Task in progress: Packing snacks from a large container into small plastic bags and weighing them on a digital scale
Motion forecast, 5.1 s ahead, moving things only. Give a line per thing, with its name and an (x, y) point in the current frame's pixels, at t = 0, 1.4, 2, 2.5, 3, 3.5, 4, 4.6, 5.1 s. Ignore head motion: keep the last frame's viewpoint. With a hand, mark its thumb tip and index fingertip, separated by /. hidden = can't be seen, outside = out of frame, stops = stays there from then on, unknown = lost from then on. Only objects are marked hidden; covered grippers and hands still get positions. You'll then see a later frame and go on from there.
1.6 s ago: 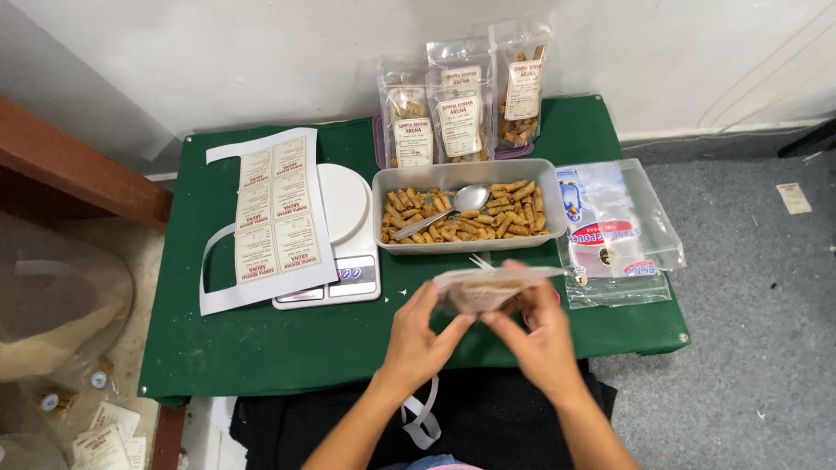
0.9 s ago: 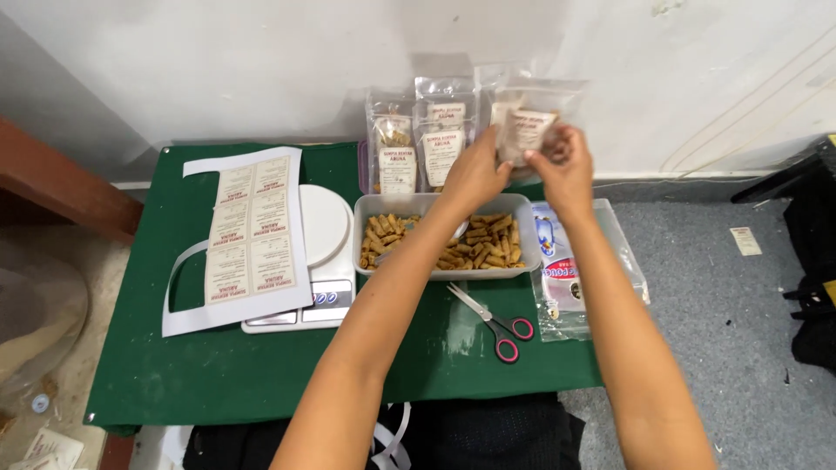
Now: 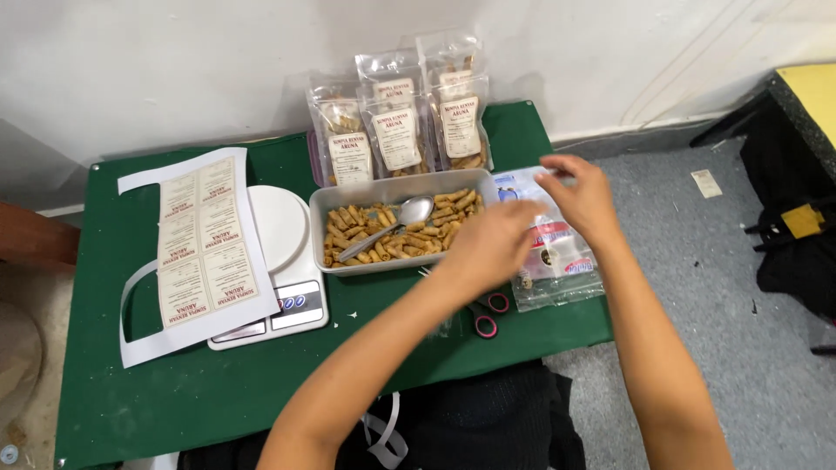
clear unlabeled zip pouch: (564, 225) (382, 309) (368, 334) (365, 342) (365, 347) (357, 344) (362, 349) (375, 344) (368, 349)
left hand: (531, 236)/(544, 211) (420, 371)/(449, 308) (437, 381)/(395, 281) (439, 388)/(401, 294) (429, 396)/(399, 295) (415, 376)/(395, 301) (420, 383)/(401, 309) (423, 376)/(411, 316) (418, 387)/(398, 312)
right hand: (539, 177)/(543, 162) (425, 302)/(421, 290) (439, 317)/(425, 307) (431, 331)/(436, 319) (426, 333)/(430, 318) (424, 322)/(423, 312) (421, 341)/(424, 325) (435, 332)/(418, 339) (434, 336)/(419, 347)

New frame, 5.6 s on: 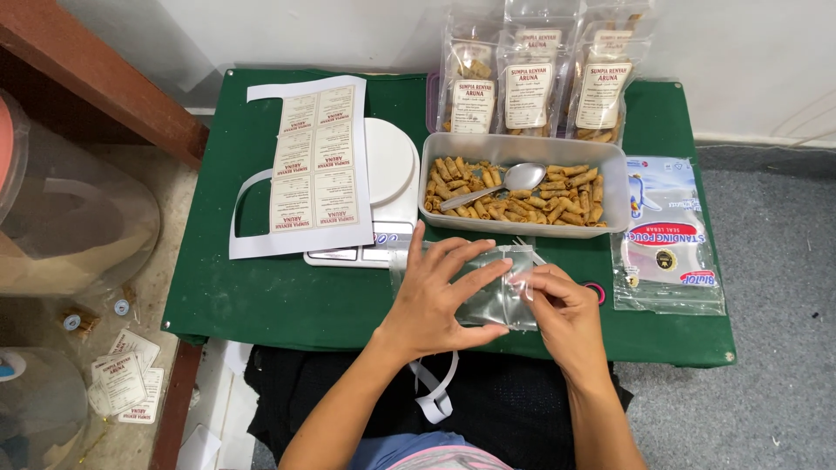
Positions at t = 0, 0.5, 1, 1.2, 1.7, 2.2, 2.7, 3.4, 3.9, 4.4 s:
clear unlabeled zip pouch: (468, 285) (414, 229) (389, 193) (396, 188) (425, 193) (427, 193) (438, 195) (431, 192) (426, 188) (419, 186)
metal spoon: (496, 189) (496, 189) (501, 183) (506, 164) (570, 163) (542, 163) (586, 170) (532, 170) (526, 170) (561, 158)
left hand: (510, 328)/(511, 264) (447, 260)/(436, 198) (428, 217)/(417, 153) (436, 210)/(426, 147) (462, 222)/(461, 164) (464, 225)/(464, 168) (472, 223)/(471, 165) (474, 221)/(467, 159) (466, 213)/(455, 151) (457, 210)/(445, 147)
right hand: (519, 287)/(509, 282) (491, 204)/(485, 195) (466, 205)/(465, 201) (500, 168)/(496, 159) (623, 151)/(632, 143) (585, 147)/(594, 137) (640, 161)/(656, 150) (580, 158)/(589, 149) (576, 168)/(582, 161) (626, 161)/(637, 153)

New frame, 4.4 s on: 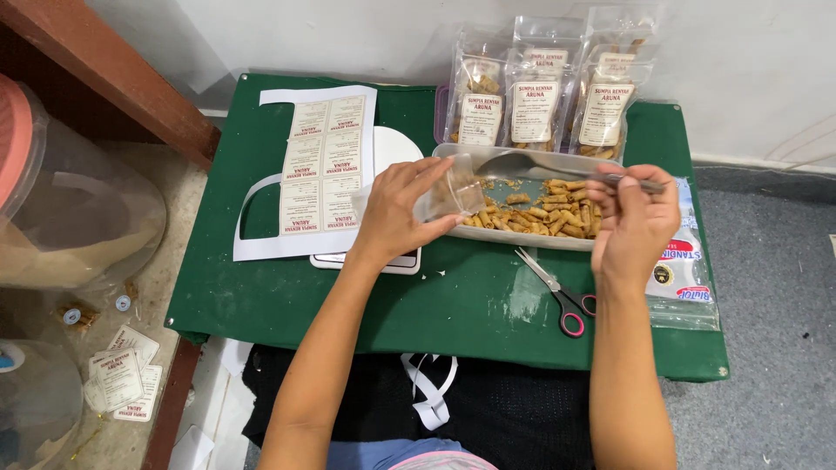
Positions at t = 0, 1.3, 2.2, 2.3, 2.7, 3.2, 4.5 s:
metal spoon: (564, 174) (537, 185) (522, 177) (537, 173) (544, 172) (518, 164) (518, 185)
left hand: (461, 219)/(453, 159) (449, 216)/(437, 158) (472, 225)/(464, 167) (469, 223)/(461, 165) (457, 217)/(447, 155) (447, 207)/(429, 147) (447, 209)/(433, 152)
right hand: (626, 179)/(637, 172) (580, 171)/(587, 162) (567, 167)/(570, 156) (587, 163)/(594, 155) (595, 165)/(607, 158) (560, 167)/(562, 159) (555, 170)/(556, 161)

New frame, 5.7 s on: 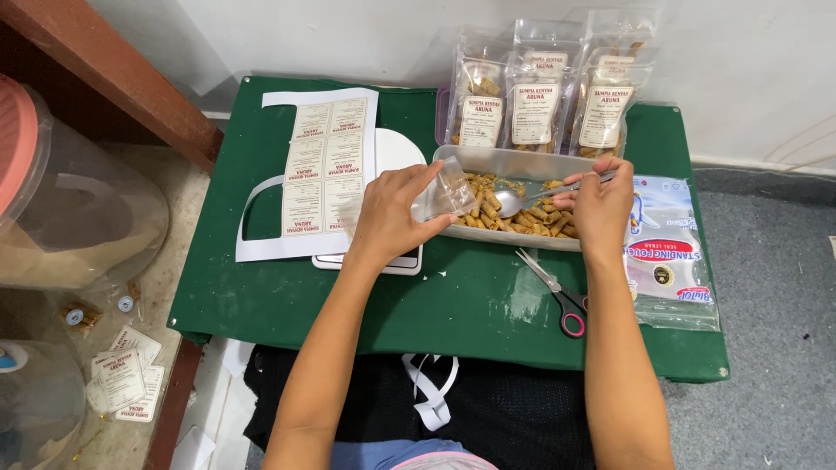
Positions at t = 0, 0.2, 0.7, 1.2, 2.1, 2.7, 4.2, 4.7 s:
metal spoon: (551, 192) (556, 190) (573, 177) (521, 176) (536, 186) (516, 175) (504, 174) (522, 174)
left hand: (451, 221)/(439, 164) (454, 221)/(442, 164) (458, 224)/(450, 168) (461, 224)/(451, 165) (447, 216)/(431, 158) (442, 214)/(423, 157) (457, 213)/(439, 150) (441, 211)/(425, 151)
right hand: (594, 178)/(598, 166) (599, 178)/(606, 165) (620, 167)/(631, 155) (566, 169)/(576, 161) (580, 172)/(584, 161) (557, 165)/(558, 155) (543, 169)/(554, 163) (565, 165)/(566, 155)

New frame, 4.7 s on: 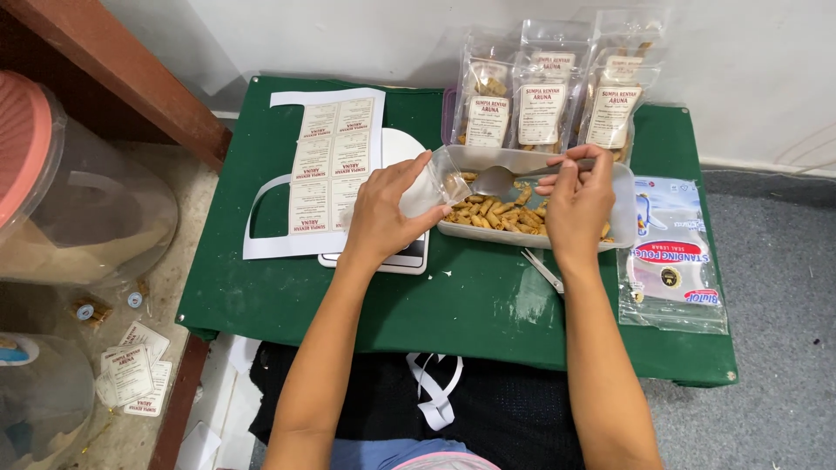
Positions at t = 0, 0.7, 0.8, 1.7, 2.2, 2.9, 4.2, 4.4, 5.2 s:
clear unlabeled zip pouch: (413, 191) (412, 190) (409, 189) (424, 194) (431, 193) (416, 190) (413, 189) (417, 190) (430, 192)
metal spoon: (529, 174) (516, 176) (516, 177) (551, 163) (535, 165) (526, 181) (517, 179) (544, 172) (538, 157)
left hand: (448, 210)/(432, 150) (447, 210)/(430, 152) (445, 209)/(428, 151) (460, 216)/(446, 159) (470, 215)/(455, 152) (452, 212)/(435, 151) (448, 211)/(432, 151) (450, 213)/(433, 156) (468, 213)/(450, 152)
right hand: (573, 165)/(574, 155) (558, 164)/(557, 157) (555, 165)/(556, 157) (599, 150)/(611, 137) (580, 158)/(593, 152) (566, 164)/(568, 151) (558, 167)/(563, 160) (589, 162)/(599, 153) (588, 146)/(605, 139)

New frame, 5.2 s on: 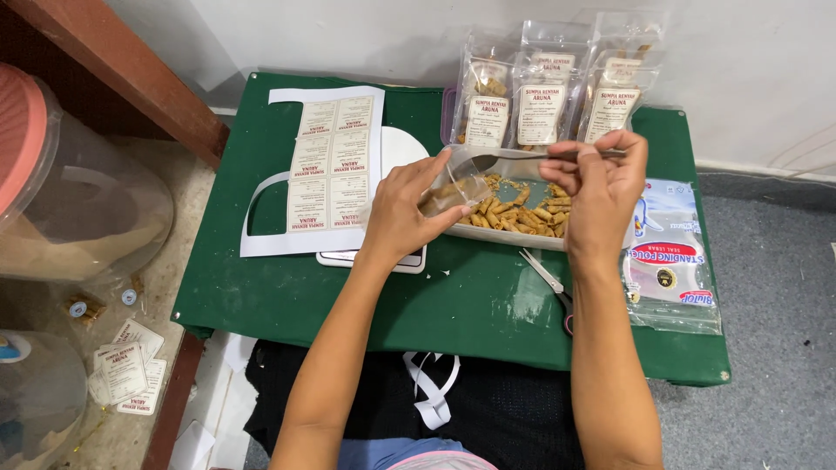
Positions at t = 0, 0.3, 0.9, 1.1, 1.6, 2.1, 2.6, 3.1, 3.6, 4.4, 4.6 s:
metal spoon: (538, 157) (538, 163) (516, 175) (524, 167) (525, 159) (500, 165) (509, 167) (511, 178) (528, 176) (543, 164) (538, 169)
left hand: (467, 212)/(450, 150) (469, 213)/(452, 150) (472, 211)/(455, 147) (460, 211)/(441, 147) (453, 210)/(435, 148) (454, 212)/(439, 149) (455, 214)/(438, 150) (454, 212)/(435, 149) (450, 213)/(435, 151) (478, 217)/(467, 157) (481, 216)/(468, 154)
right hand: (588, 147)/(604, 140) (592, 157)/(613, 154) (558, 168)/(576, 163) (580, 160)/(602, 157) (557, 156)/(553, 149) (522, 166)/(521, 167) (539, 158)/(535, 157) (549, 156)/(548, 149) (572, 158)/(577, 149) (597, 151)/(609, 142) (591, 160)/(605, 154)

